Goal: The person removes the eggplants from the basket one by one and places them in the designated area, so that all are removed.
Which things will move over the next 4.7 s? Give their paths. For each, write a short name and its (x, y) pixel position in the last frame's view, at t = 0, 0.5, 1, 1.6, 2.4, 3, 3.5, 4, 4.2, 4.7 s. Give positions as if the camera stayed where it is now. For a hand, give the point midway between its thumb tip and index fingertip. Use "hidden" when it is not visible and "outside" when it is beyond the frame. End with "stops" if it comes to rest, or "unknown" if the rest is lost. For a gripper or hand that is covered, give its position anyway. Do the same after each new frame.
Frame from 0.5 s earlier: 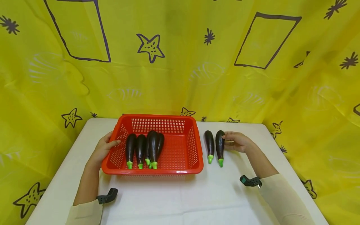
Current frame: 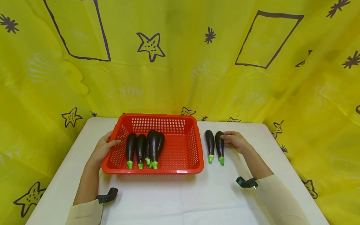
right hand: (224, 136) (223, 134) (224, 134) (224, 135) (225, 130) (219, 123) (208, 120) (199, 121) (194, 120) (182, 118)

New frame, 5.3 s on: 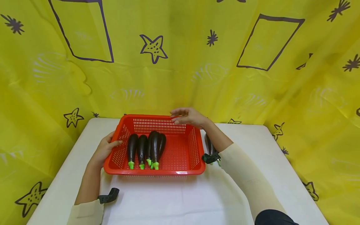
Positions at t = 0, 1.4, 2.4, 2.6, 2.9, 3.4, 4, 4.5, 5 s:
dark purple eggplant: (155, 148) (155, 148) (158, 149) (159, 149) (159, 148) (159, 148) (159, 148) (160, 144) (162, 135)
right hand: (177, 118) (164, 130) (163, 134) (163, 135) (164, 136) (164, 136) (165, 137) (166, 133) (170, 124)

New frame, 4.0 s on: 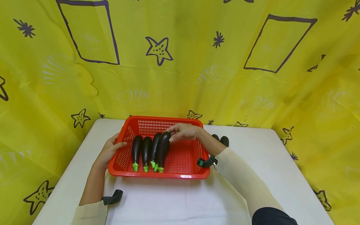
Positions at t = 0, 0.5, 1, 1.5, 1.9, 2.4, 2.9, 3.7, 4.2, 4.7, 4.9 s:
dark purple eggplant: (164, 150) (164, 146) (166, 137) (175, 133) (178, 136) (181, 135) (183, 133) (184, 132) (195, 134) (207, 136) (212, 136)
right hand: (169, 139) (170, 135) (174, 126) (181, 122) (186, 123) (189, 124) (193, 123) (192, 121) (204, 123) (217, 127) (222, 126)

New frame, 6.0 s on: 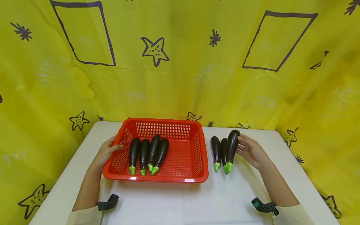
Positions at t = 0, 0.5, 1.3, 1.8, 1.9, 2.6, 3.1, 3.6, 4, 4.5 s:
dark purple eggplant: (232, 148) (240, 150) (243, 154) (241, 157) (241, 157) (237, 156) stops
right hand: (240, 139) (249, 142) (253, 145) (250, 147) (249, 147) (245, 144) (243, 146) stops

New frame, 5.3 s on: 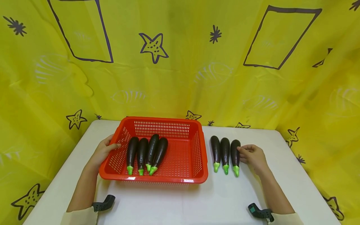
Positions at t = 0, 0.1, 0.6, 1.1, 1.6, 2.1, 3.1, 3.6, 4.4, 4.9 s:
right hand: (242, 149) (243, 149) (243, 150) (245, 149) (243, 150) (242, 150) (246, 148) (248, 139) (229, 131) (210, 131)

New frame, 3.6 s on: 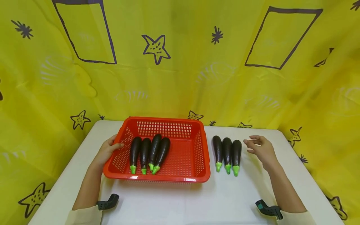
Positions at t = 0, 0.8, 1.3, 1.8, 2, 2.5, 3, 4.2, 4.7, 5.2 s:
right hand: (250, 139) (231, 130) (212, 131) (194, 131) (189, 130) (180, 127) (173, 126) (167, 139) (167, 143) (165, 142)

